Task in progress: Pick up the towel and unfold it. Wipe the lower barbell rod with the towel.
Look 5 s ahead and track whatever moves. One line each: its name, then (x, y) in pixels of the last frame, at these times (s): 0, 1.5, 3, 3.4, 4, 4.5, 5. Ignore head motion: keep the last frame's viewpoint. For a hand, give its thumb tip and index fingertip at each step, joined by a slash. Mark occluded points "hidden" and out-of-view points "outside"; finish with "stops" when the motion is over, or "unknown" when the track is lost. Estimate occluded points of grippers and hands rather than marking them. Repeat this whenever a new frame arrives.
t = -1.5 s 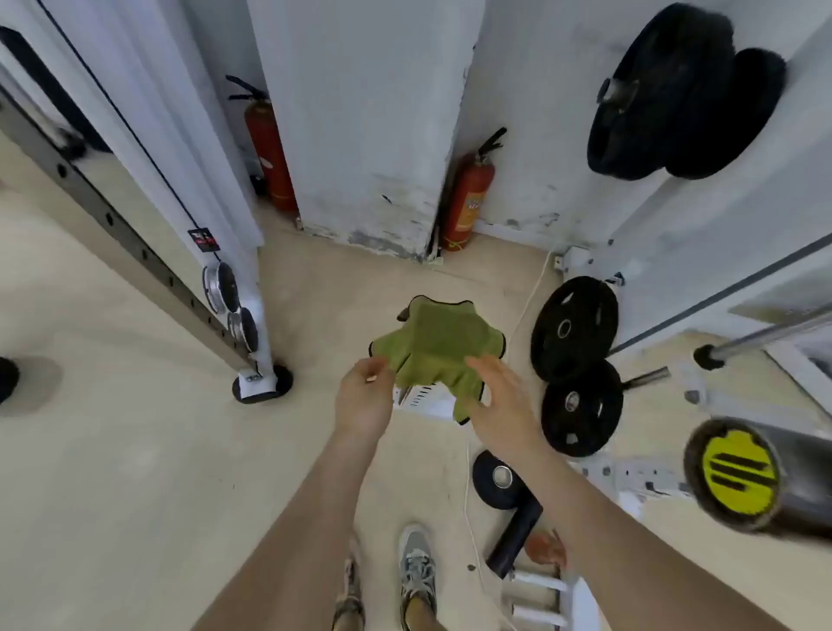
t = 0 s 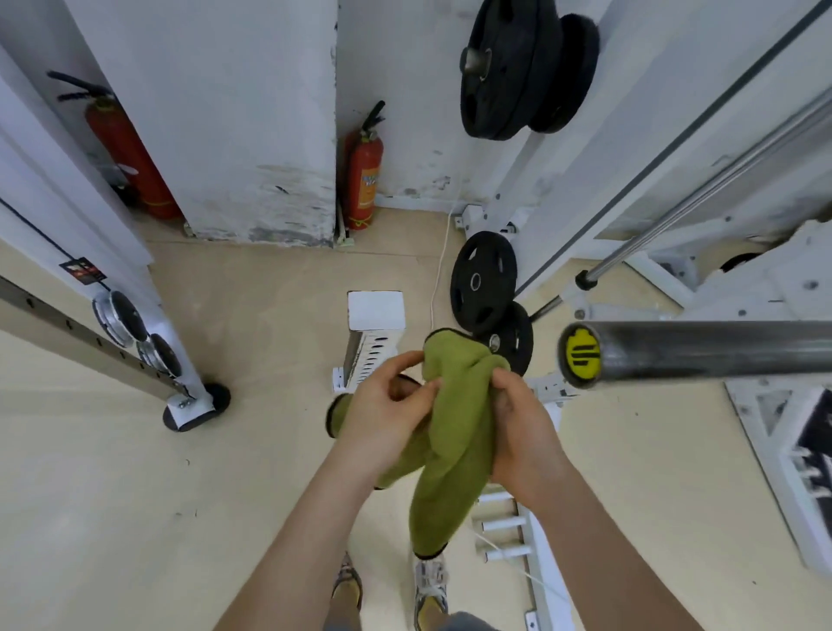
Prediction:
green towel with black trim: (449, 429) outside outside outside outside outside outside
left hand: (439, 378)/(431, 350) outside outside outside outside outside outside
right hand: (486, 372)/(448, 369) outside outside outside outside outside outside

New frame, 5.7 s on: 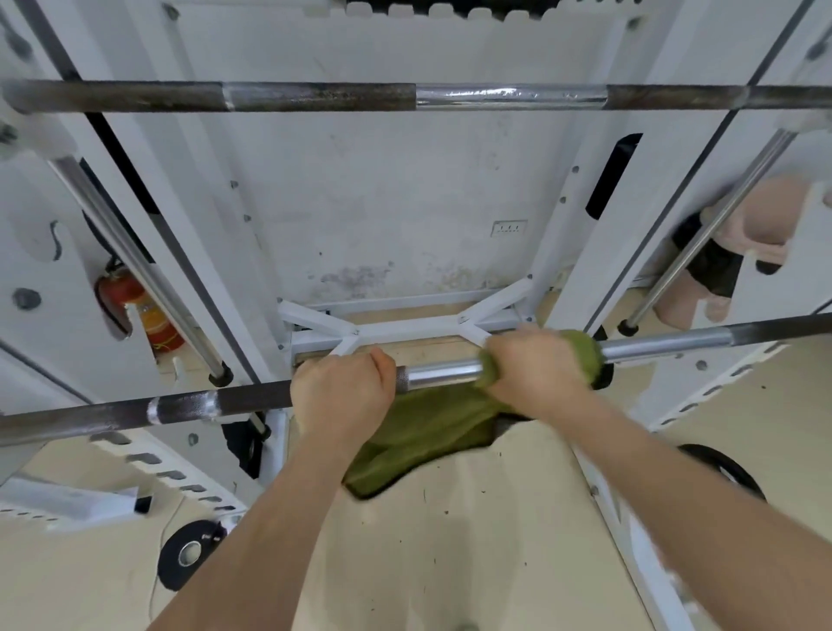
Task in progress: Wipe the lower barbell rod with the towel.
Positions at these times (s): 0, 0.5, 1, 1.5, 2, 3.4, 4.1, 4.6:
green towel with black trim: (468, 410) (441, 425) (501, 361) (611, 350) (614, 346) (723, 322) (696, 406) (615, 383)
left hand: (363, 361)/(355, 399) (378, 373)/(376, 388) (379, 340)/(369, 377) (394, 360)/(383, 394) (442, 358)/(433, 352) (643, 317)/(625, 333) (717, 327)/(704, 331) (638, 355)/(616, 358)
right hand: (491, 367)/(499, 366) (403, 391)/(410, 382) (425, 375)/(431, 382) (573, 354)/(583, 360) (619, 356)/(637, 355) (766, 284)/(755, 267) (741, 298)/(746, 331) (742, 305)/(738, 334)

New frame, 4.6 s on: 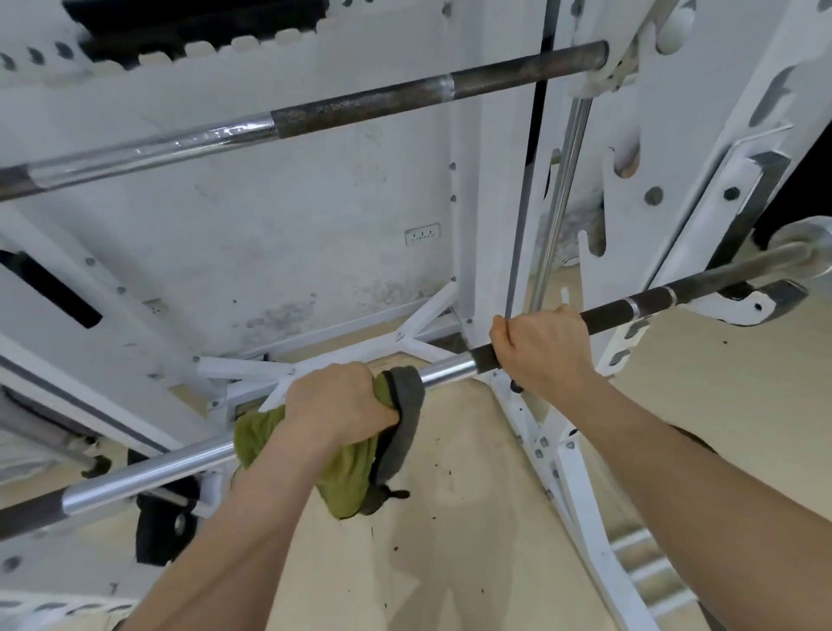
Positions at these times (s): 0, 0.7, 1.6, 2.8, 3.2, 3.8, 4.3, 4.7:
green towel with black trim: (346, 449) (304, 476) (168, 507) outside outside outside outside outside
left hand: (386, 404)/(360, 413) (332, 412)/(318, 417) (43, 525)/(48, 480) outside outside outside outside outside
right hand: (497, 322)/(517, 349) (529, 350)/(527, 337) (175, 500)/(206, 433) outside outside outside outside outside

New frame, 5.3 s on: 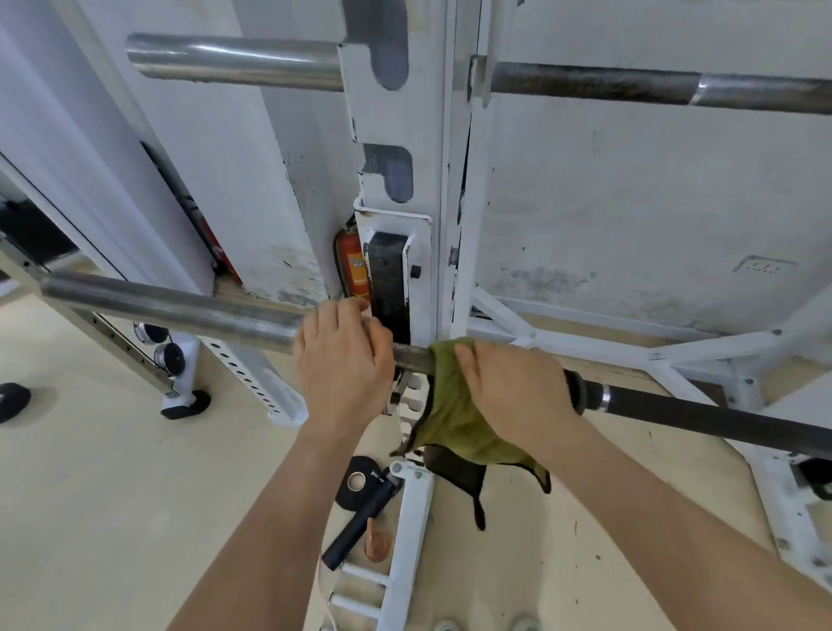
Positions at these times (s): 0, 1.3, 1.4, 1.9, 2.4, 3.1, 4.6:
green towel with black trim: (468, 423) (598, 438) (602, 419) (542, 447) (582, 423) (479, 406) outside
left hand: (370, 319)/(367, 311) (467, 397)/(474, 361) (431, 381)/(442, 359) (428, 343)/(423, 362) (420, 332)/(416, 369) (417, 334)/(410, 370) outside/(818, 429)
right hand: (460, 345)/(474, 362) (561, 355)/(581, 397) (474, 354)/(499, 370) (518, 356)/(531, 379) (497, 349)/(511, 376) (496, 365)/(517, 388) outside

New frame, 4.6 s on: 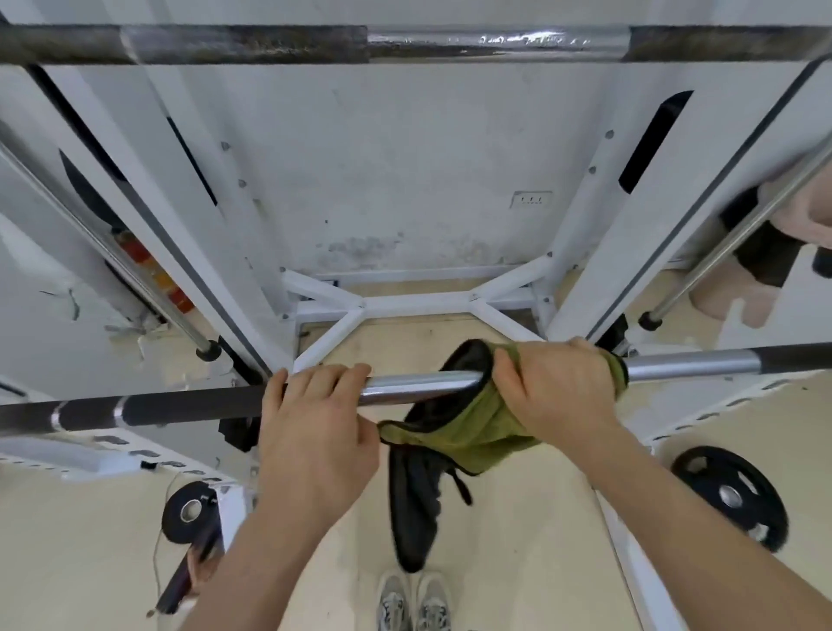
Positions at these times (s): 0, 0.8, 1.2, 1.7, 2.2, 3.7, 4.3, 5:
green towel with black trim: (478, 419) (749, 398) outside outside outside outside outside outside
left hand: (355, 425)/(359, 377) (678, 373)/(633, 370) outside outside outside outside outside (830, 342)/(815, 366)
right hand: (502, 344)/(528, 380) (799, 335)/(774, 347) outside outside outside outside outside outside

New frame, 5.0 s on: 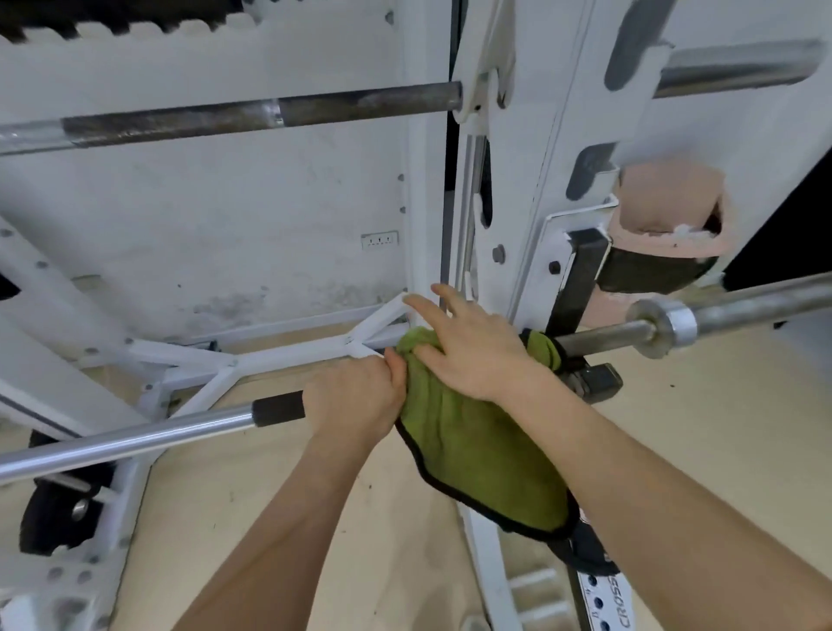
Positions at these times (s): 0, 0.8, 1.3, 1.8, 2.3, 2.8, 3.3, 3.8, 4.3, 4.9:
green towel with black trim: (481, 436) (582, 388) (620, 388) (691, 319) (693, 322) (701, 321) (719, 314) (730, 330) (772, 300) (759, 291)
left hand: (380, 376)/(369, 401) (390, 353)/(383, 370) (615, 343)/(630, 319) (655, 336)/(649, 331) (654, 336)/(642, 317) (684, 341)/(658, 312) (713, 342)/(665, 301) (695, 339)/(648, 297) (694, 341)/(656, 294) (733, 302)/(720, 309)
right hand: (414, 347)/(410, 311) (603, 339)/(592, 334) (664, 346)/(637, 308) (699, 322)/(674, 293) (706, 342)/(688, 302) (713, 314)/(681, 302) (704, 314)/(674, 298) (711, 283)/(681, 297) (828, 171)/(796, 228) (765, 215)/(746, 222)

